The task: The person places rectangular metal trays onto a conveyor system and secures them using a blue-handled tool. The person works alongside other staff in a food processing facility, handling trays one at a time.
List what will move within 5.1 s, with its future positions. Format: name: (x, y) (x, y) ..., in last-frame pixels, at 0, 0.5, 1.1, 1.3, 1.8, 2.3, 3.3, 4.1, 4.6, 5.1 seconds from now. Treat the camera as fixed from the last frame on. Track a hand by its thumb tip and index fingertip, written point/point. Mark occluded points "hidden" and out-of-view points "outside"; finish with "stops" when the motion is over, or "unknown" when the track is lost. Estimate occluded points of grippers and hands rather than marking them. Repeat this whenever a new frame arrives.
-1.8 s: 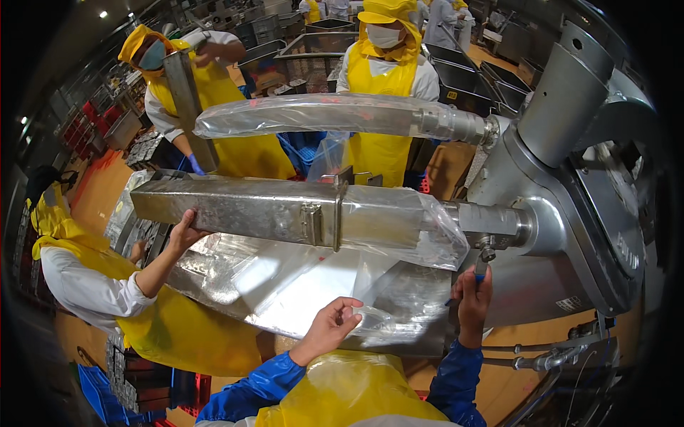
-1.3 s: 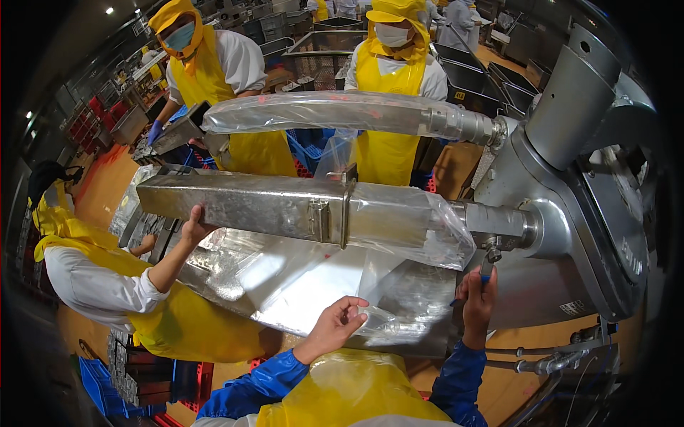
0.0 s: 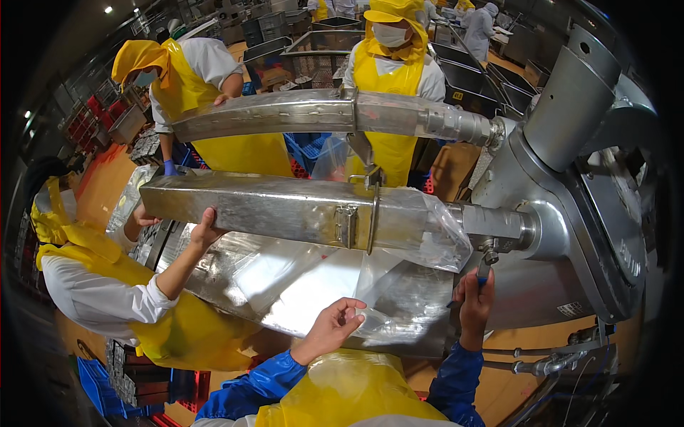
blue valve lever handle: (482, 281) (480, 281) (426, 280) (420, 272) (422, 273) (485, 286) (458, 291) stops
clear plastic bag: (383, 321) (379, 321) (376, 323) (372, 325) (373, 324) (369, 333) (362, 313) (190, 228) (214, 209) (252, 202)
left hand: (364, 318)/(365, 308) (359, 317)/(360, 307) (361, 320)/(362, 309) (356, 322)/(358, 312) (359, 323)/(360, 311) (357, 322)/(358, 311) (352, 318)/(350, 311) (158, 211)/(161, 213) (249, 213)/(247, 206) (309, 229)/(305, 187)
right hand: (471, 275)/(471, 274) (470, 276)/(471, 274) (472, 267)/(455, 263) (477, 264)/(458, 254) (483, 257)/(466, 249) (479, 272)/(483, 263) (373, 311)/(374, 310) (222, 190)/(212, 194) (289, 217)/(278, 221) (388, 283)/(380, 287)

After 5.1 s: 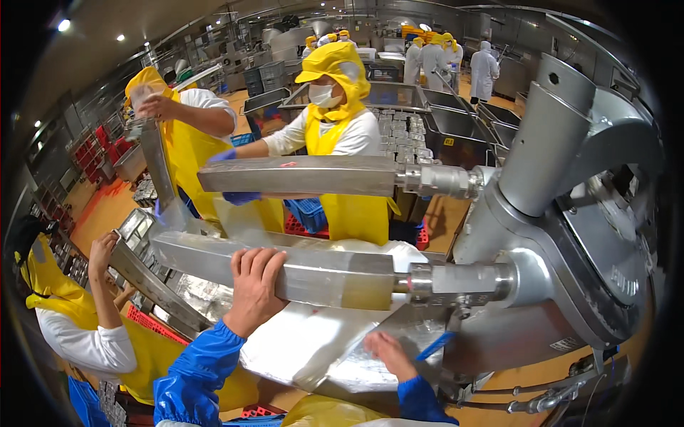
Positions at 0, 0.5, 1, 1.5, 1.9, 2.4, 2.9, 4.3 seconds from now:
clear plastic bag: (240, 262) (290, 268) (288, 271) (282, 264) stops
clear plastic bag: hidden hidden hidden hidden hidden (318, 353) (313, 339) (365, 353)
left hand: (291, 289)/(284, 252) (362, 299)/(368, 256) (365, 308)/(364, 265) (300, 416)/(296, 417) outside outside (285, 380)/(284, 379) (342, 382)/(338, 382)
right hand: (375, 337)/(367, 340) (390, 351)/(387, 355) (392, 378)/(394, 380) (404, 381)/(405, 383) (364, 373)/(366, 373) (308, 366)/(314, 357) (315, 356)/(318, 356) (383, 365)/(389, 357)

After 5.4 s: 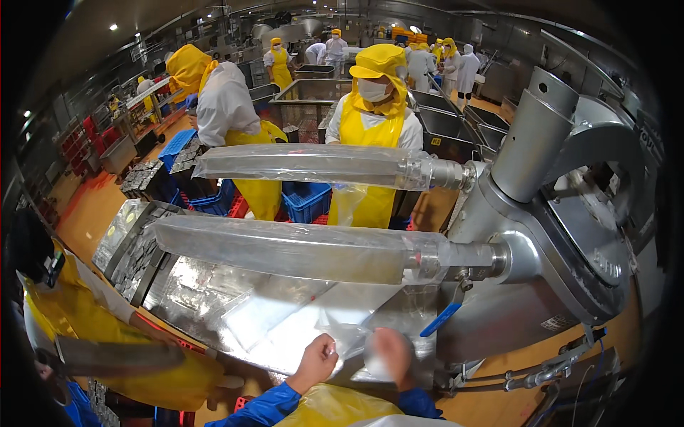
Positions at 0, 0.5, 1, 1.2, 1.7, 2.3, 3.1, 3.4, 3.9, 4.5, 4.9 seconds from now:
blue valve lever handle: (440, 319) (437, 316) (442, 315) (444, 314) (449, 313) (450, 317) (454, 314) (453, 314) (458, 310) (403, 301) (401, 300)
clear plastic bag: (351, 336) (332, 334) (333, 320) (330, 324) (338, 332) (336, 310) (382, 303) (373, 303) (396, 301) (341, 314) (320, 314)
left hand: (334, 351)/(330, 351) (328, 346)/(322, 340) (328, 340)/(321, 335) (331, 344)/(324, 337) (336, 346)/(330, 336) (339, 310)/(320, 282) (384, 321)/(372, 299) (380, 315)/(364, 295) (398, 320)/(388, 298) (352, 306)/(338, 294) (324, 326)/(310, 304)
right hand: (381, 337)/(378, 334) (458, 299)/(446, 299) (475, 284)/(456, 300) (476, 289)/(455, 299) (463, 297)/(451, 296) (451, 300)/(451, 301) (449, 303)/(449, 306) (450, 303)/(448, 307) (447, 304)/(446, 306) (456, 290)/(438, 284) (462, 281)/(446, 277)

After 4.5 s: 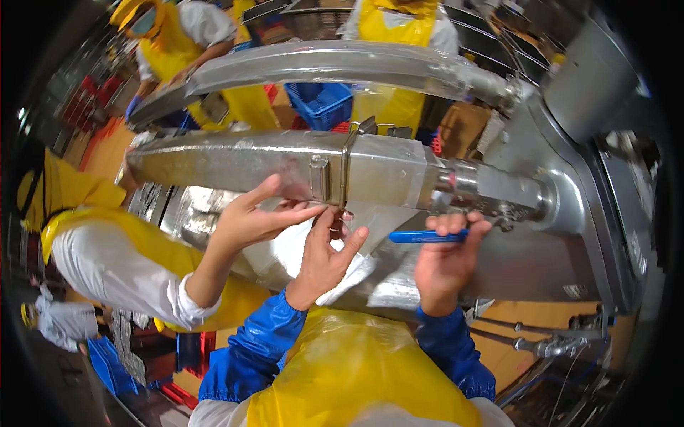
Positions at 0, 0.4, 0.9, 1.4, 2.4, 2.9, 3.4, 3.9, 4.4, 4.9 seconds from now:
blue valve lever handle: (429, 236) (425, 234) (430, 235) (479, 259) (473, 260) stops
clear plastic bag: (353, 240) (328, 238) (320, 242) (330, 245) (284, 240) (193, 198) (188, 164) (221, 159) (294, 159) (281, 163)
left hand: (366, 231)/(351, 214) (334, 251)/(319, 225) (329, 254)/(316, 228) (340, 261)/(326, 235) (281, 255)/(278, 242) (163, 197)/(169, 196) (180, 165)/(181, 169) (293, 179)/(292, 175) (464, 207)/(460, 202) (463, 270)/(469, 234)
right hand: (492, 229)/(472, 217) (501, 220)/(482, 210) (491, 210)/(478, 204) (483, 229)/(485, 223) (311, 230)/(310, 232) (208, 177)/(205, 186) (241, 145)/(238, 149) (331, 178)/(326, 178) (407, 264)/(402, 267) (388, 251)/(379, 254)

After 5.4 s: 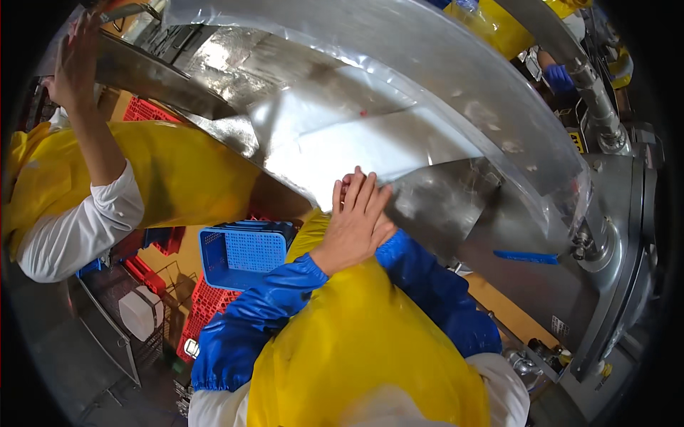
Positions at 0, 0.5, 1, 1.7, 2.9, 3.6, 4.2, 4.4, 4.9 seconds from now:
clear plastic bag: hidden (350, 165) (349, 160) (403, 192) (412, 185) (404, 209) (399, 211) (413, 215) (418, 225)
left hand: (391, 224)/(392, 191) (274, 202)/(274, 190) (329, 161)/(325, 167) (384, 200)/(395, 190) (364, 179)/(360, 179) (372, 185)/(365, 190) (383, 206)/(379, 198) (390, 210)/(383, 203) (407, 218)/(401, 213)
right hand: (341, 180)/(333, 182) (325, 182)/(333, 177) (352, 179)/(357, 176) (398, 216)/(401, 212) (420, 219)/(428, 211) (419, 227)/(422, 221) (407, 223)/(415, 222) (450, 222)/(447, 213) (538, 247)/(525, 237)

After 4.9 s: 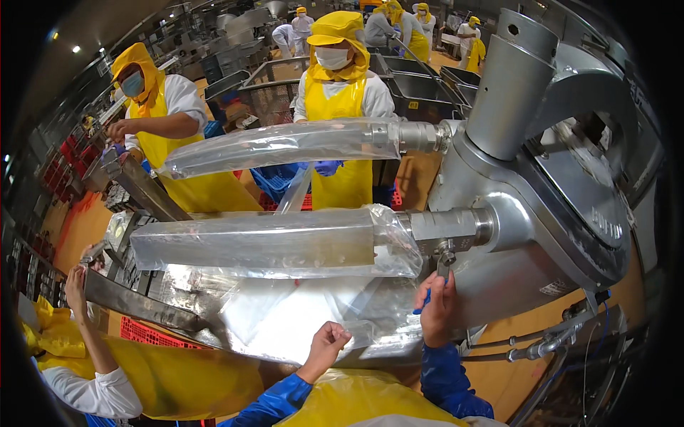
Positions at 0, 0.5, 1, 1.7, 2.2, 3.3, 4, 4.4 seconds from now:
blue valve lever handle: (427, 297) (426, 283) (431, 282) (434, 283) (426, 291) (428, 295) (432, 291) (425, 299)
clear plastic bag: (361, 334) (350, 338) (366, 337) (360, 339) (365, 334) (357, 339) (362, 323) (353, 315)
right hand: (438, 277)/(427, 281) (417, 279)/(418, 270) (423, 275)/(416, 277) (424, 276)/(417, 282) (434, 279)/(423, 283) (445, 277)/(433, 281) (454, 268)/(437, 266) (453, 266)/(436, 274)

